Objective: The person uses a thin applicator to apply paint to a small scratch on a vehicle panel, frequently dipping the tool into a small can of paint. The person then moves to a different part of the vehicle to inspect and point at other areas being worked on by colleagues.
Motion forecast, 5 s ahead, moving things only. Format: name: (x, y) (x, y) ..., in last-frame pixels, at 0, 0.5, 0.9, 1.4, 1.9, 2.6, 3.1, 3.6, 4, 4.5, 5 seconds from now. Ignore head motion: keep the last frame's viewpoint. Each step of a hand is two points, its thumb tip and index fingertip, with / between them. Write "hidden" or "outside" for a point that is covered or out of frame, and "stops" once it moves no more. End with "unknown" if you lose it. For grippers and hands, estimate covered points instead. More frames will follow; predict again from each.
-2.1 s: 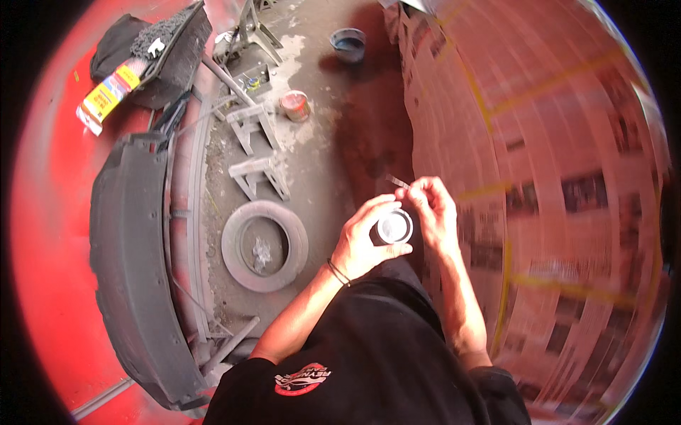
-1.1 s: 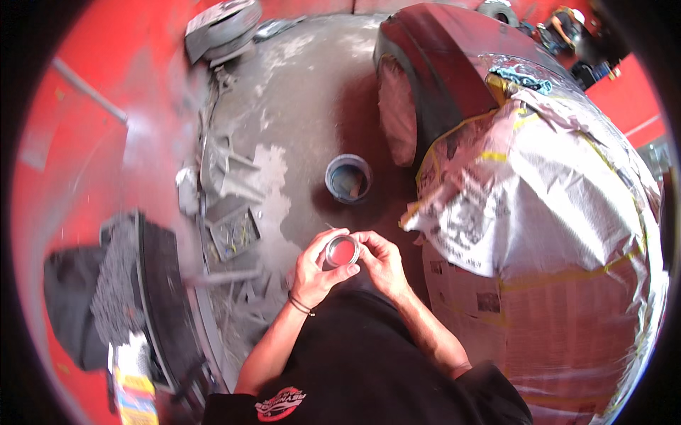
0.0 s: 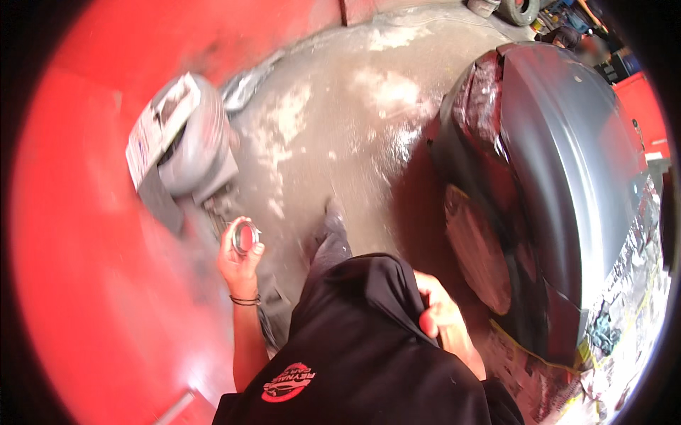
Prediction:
small metal paint can: (246, 237) (306, 11) outside outside outside outside outside outside outside outside (557, 6)
left hand: (255, 242)/(236, 219) (316, 14)/(306, 5) outside outside outside outside outside outside/(547, 1) outside/(548, 2) outside/(549, 2) (557, 7)/(559, 9)
right hand: (438, 304)/(415, 301) (461, 32)/(414, 27) outside (457, 47)/(445, 52) (483, 30)/(478, 32) (480, 7)/(477, 11) (507, 15)/(502, 17) (505, 16)/(501, 18) (501, 18)/(497, 21) (504, 17)/(500, 19) (509, 18)/(504, 18)

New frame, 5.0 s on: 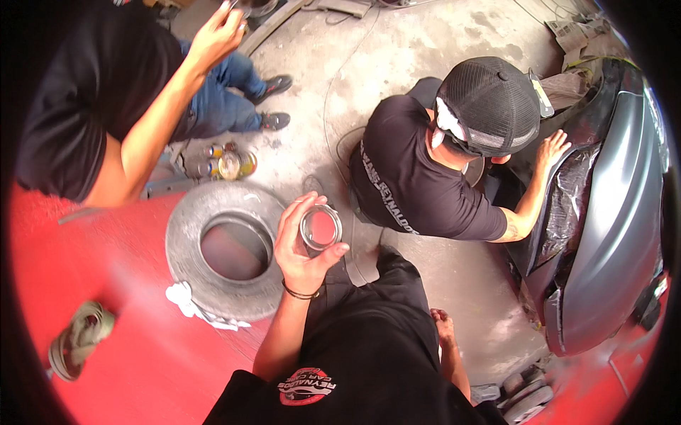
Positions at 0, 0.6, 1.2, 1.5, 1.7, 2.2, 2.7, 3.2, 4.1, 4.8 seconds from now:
small metal paint can: (320, 228) (332, 85) (400, 7) outside outside outside outside hidden hidden hidden
left hand: (351, 244)/(310, 196) (343, 98)/(331, 65) (409, 17)/outside outside outside outside outside unknown
right hand: (432, 310)/(429, 310) (341, 282)/(338, 285) (343, 215)/(335, 220) (342, 160)/(325, 174) (342, 142)/(321, 158) (380, 54)/(349, 63) outside/(515, 16) (582, 88)/(577, 114) (474, 20)/(464, 29) (456, 8)/(440, 10)

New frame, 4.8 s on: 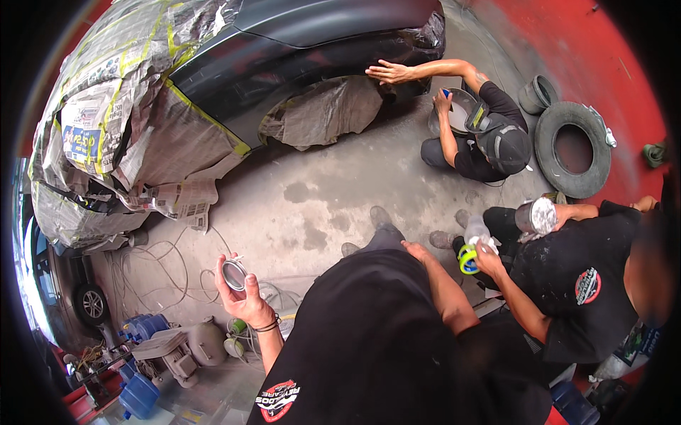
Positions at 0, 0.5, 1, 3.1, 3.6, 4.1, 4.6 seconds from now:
small metal paint can: (235, 276) (228, 287) (208, 306) (228, 310) (242, 247) (265, 198) (267, 200)
thin paint applicator: (235, 258) (231, 271) (211, 293) (228, 297) (242, 235) (265, 190) (269, 193)
left hand: (250, 271)/(220, 259) (239, 283)/(213, 273) (212, 300)/(196, 295) (230, 305)/(216, 303) (245, 240)/(229, 240) (269, 193)/(255, 194) (270, 195)/(258, 198)
right hand: (400, 239)/(405, 247) (421, 230)/(424, 229) (401, 235)/(402, 238) unknown

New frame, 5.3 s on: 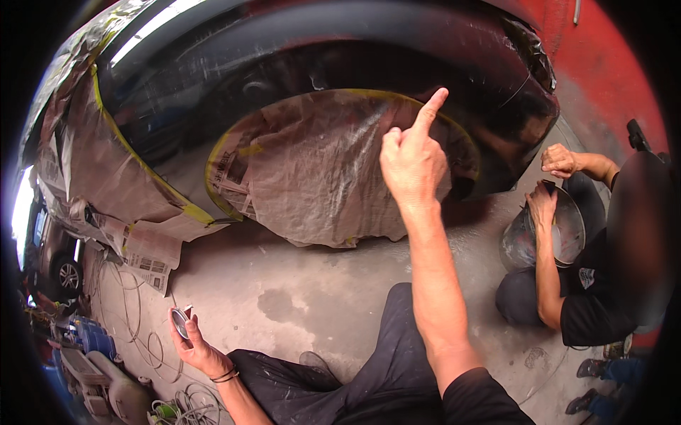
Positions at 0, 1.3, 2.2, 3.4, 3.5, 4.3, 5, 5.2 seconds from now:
small metal paint can: (182, 323) hidden hidden hidden hidden hidden hidden (30, 281)
right hand: (397, 134)/(450, 97) (431, 144)/(474, 115) outside unknown

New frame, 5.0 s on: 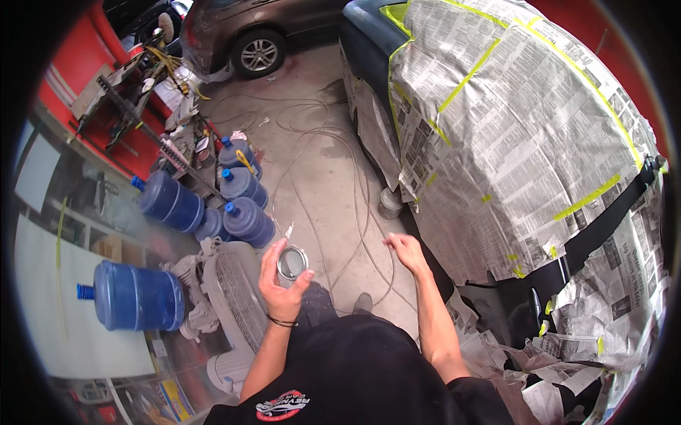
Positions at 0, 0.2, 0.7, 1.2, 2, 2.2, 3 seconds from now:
small metal paint can: (292, 263) (280, 204) (284, 131) (279, 146) (280, 144) (281, 145) (272, 148)
left hand: (313, 269)/(284, 241) (296, 209)/(274, 186) (293, 139)/(285, 119) (285, 153)/(281, 133) (282, 154)/(283, 130) (284, 157)/(285, 132) (275, 157)/(276, 135)
right hand: (392, 243)/(391, 253) (360, 234)/(363, 235) (356, 371)/(353, 374) (332, 342)/(331, 343) (108, 197)/(98, 177) (131, 161)/(127, 144) (340, 298)/(339, 303)

